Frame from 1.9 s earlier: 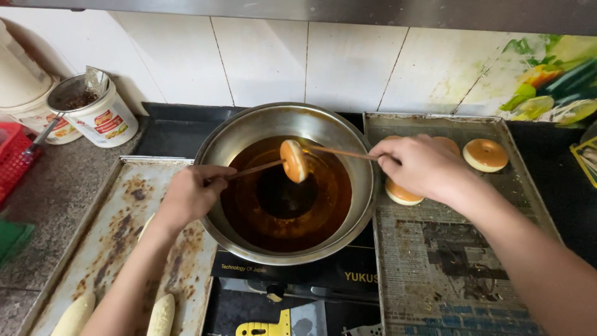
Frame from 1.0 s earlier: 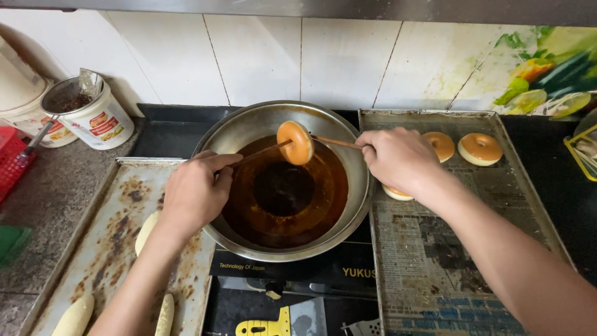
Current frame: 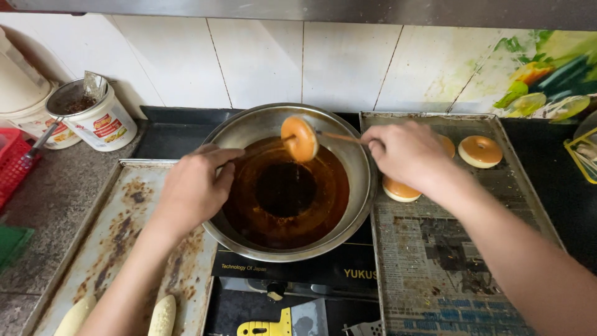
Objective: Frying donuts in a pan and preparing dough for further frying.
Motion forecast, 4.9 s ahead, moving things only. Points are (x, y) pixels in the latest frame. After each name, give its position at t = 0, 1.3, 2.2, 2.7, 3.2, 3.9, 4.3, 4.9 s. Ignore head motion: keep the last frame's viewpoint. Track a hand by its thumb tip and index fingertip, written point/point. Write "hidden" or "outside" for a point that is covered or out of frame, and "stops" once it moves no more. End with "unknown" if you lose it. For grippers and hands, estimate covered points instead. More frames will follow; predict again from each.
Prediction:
golden fried ring donut: (299, 139) (287, 151) (281, 146) (286, 147) (270, 145) (304, 118) (412, 174) (431, 160)
wooden chopstick: (258, 149) (254, 160) (252, 157) (257, 164) (242, 164) (263, 164) (344, 202) (377, 164)
wooden chopstick: (346, 138) (340, 153) (336, 149) (342, 150) (328, 145) (355, 126) (453, 181) (478, 218)
left hand: (230, 169)/(241, 158) (225, 178)/(238, 167) (224, 174)/(236, 164) (231, 180)/(244, 170) (216, 188)/(231, 174) (241, 199)/(251, 177) (319, 231)/(334, 208) (357, 171)/(354, 172)
right hand: (372, 146)/(364, 150) (365, 159)/(356, 160) (362, 154)/(350, 155) (364, 156)/(355, 154) (352, 147)/(340, 147) (385, 142)/(375, 135) (480, 211)/(472, 202) (491, 249)/(483, 238)

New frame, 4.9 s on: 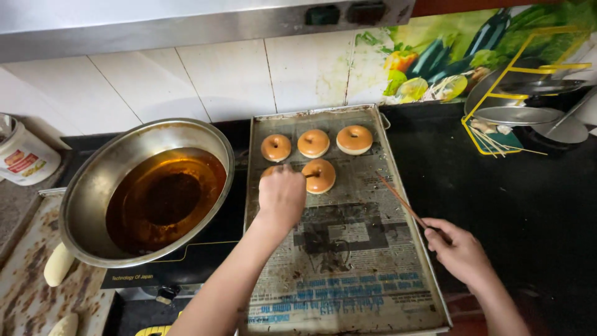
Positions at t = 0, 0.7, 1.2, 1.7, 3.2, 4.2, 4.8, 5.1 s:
golden fried ring donut: (318, 175) (262, 196) stops
wooden chopstick: (309, 175) (284, 170) (242, 201) (187, 278) (137, 296) stops
wooden chopstick: (409, 208) (331, 185) (243, 201) (189, 277) (91, 318) stops
metal scraper with yellow handle: (163, 331) (163, 331) (163, 331) (163, 331) (225, 313) outside outside outside
left hand: (289, 186)/(287, 187) (263, 217)/(265, 206) (249, 253)/(248, 235) (234, 323)/(244, 315) (245, 303)/(243, 296) outside outside outside
right hand: (429, 234)/(423, 225) (333, 201)/(324, 201) (253, 225)/(243, 222) (212, 290)/(208, 289) (240, 274)/(239, 280) (156, 321)/(163, 321) (146, 308)/(170, 297) (125, 323)/(164, 297)

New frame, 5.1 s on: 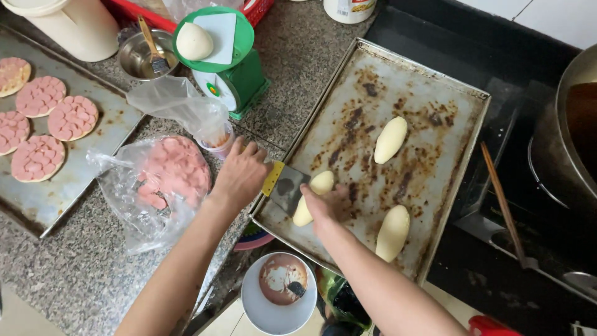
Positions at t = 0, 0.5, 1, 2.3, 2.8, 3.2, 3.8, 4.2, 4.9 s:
metal scraper with yellow handle: (273, 179) (280, 177) (283, 183) (329, 189) (330, 193) (326, 194) (336, 168) (358, 165) (359, 157)
oblong pale dough piece: (312, 197) (313, 193) (324, 198) (558, 177) (553, 174) (564, 178) outside stops
oblong pale dough piece: (391, 140) (391, 140) (391, 140) (391, 140) (391, 140) (391, 140) (391, 140) (391, 140) (397, 178)
left hand: (262, 168)/(266, 168) (269, 169)/(271, 171) (265, 183)/(269, 179) (263, 194)/(275, 167) (266, 200)/(275, 171) (262, 200)/(274, 172) (296, 161)/(302, 153) (322, 151)/(327, 151) (329, 155)/(331, 147)
right hand: (302, 184)/(335, 187) (302, 192)/(330, 193) (310, 194)/(340, 191) (509, 169)/(533, 138) (502, 168)/(524, 132) (518, 158)/(547, 128) (460, 129)/(458, 128) (390, 159)/(394, 165) (368, 168)/(389, 173)

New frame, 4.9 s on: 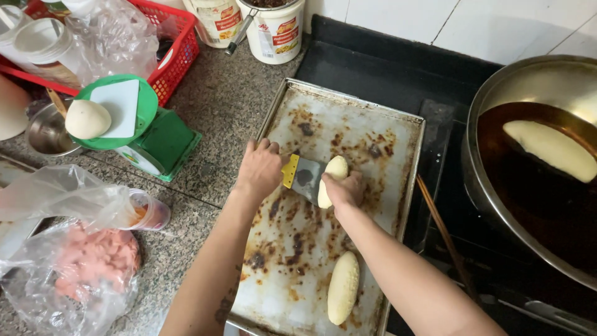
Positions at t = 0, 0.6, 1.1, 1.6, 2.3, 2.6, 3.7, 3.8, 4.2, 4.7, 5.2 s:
metal scraper with yellow handle: (291, 172) (287, 178) (273, 184) (274, 216) (273, 222) (273, 224) (288, 256) (288, 263) (297, 264) (302, 262) (292, 270)
oblong pale dough piece: (331, 182) (330, 184) (342, 173) (465, 156) (442, 163) (436, 164) (469, 187) stops
oblong pale dough piece: (343, 287) (343, 287) (343, 287) (343, 287) (343, 287) (343, 287) (343, 287) (343, 287) (336, 275) stops
left hand: (280, 174)/(279, 166) (276, 183)/(277, 177) (246, 196)/(250, 170) (232, 215)/(234, 187) (226, 224)/(227, 196) (229, 227)/(229, 200) (266, 238)/(274, 226) (271, 238)/(279, 232) (285, 240)/(296, 236) (293, 250)/(300, 241) (277, 256)/(288, 242)
right hand: (324, 175)/(347, 174) (324, 179)/(348, 175) (330, 170)/(351, 151) (451, 159)/(472, 119) (433, 166)/(438, 134) (422, 169)/(432, 135) (352, 211)/(356, 210) (345, 224)/(355, 228) (328, 245)/(359, 241) (327, 257)/(357, 253) (328, 254)/(355, 241)

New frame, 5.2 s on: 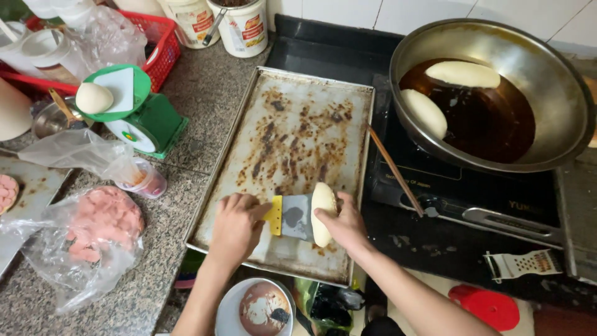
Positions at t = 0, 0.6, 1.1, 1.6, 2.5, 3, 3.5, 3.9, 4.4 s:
wooden chopstick: (395, 172) (395, 172) (395, 172) (395, 172) (395, 172) (395, 172) (395, 172) (376, 76) outside
wooden chopstick: (398, 172) (398, 172) (398, 172) (398, 172) (398, 172) (398, 172) (398, 172) (379, 76) outside
metal scraper with yellow handle: (277, 216) (254, 155) (252, 176) (270, 168) (313, 206) (413, 212) (369, 192) stops
oblong pale dough piece: (323, 214) outside (401, 35) (382, 48) (364, 16) stops
left hand: (263, 225)/(271, 209) (225, 203)/(222, 170) (227, 229)/(216, 201) (244, 224)/(232, 196) (280, 233)/(279, 214) (358, 222)/(367, 206) (341, 202)/(344, 177) (327, 162)/(334, 136) (257, 157)/(245, 132)
right hand: (313, 212)/(336, 195) (404, 63)/(415, 13) (380, 67)/(374, 30) (365, 71)/(356, 34) (437, 10)/outside (539, 99)/(542, 79) (531, 98)/(530, 75) (492, 58)/(482, 42) (415, 70)/(401, 39)

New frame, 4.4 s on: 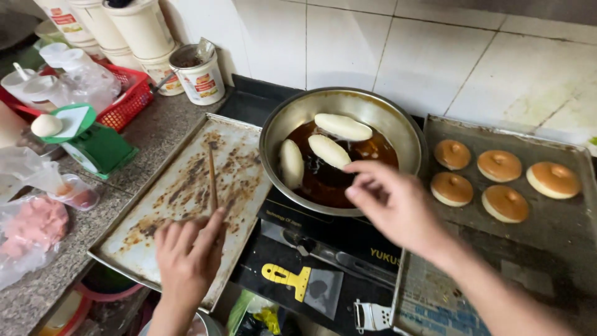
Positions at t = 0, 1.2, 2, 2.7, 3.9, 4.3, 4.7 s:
wooden chopstick: (212, 185) (227, 115) (239, 115) (243, 116) (251, 115) (254, 119) (258, 119)
wooden chopstick: (215, 185) (342, 121) (325, 122) stops
left hand: (224, 225)/(218, 205) (247, 133)/(245, 141) (256, 131)/(250, 138) (260, 135)/(252, 140) (259, 135)/(260, 137) (263, 137)/(260, 139) (267, 138)/(265, 139)
right hand: (352, 192)/(344, 167) (373, 138)/(368, 137) (360, 144)/(353, 142) (357, 147)/(351, 144) (360, 145)/(350, 150) stops

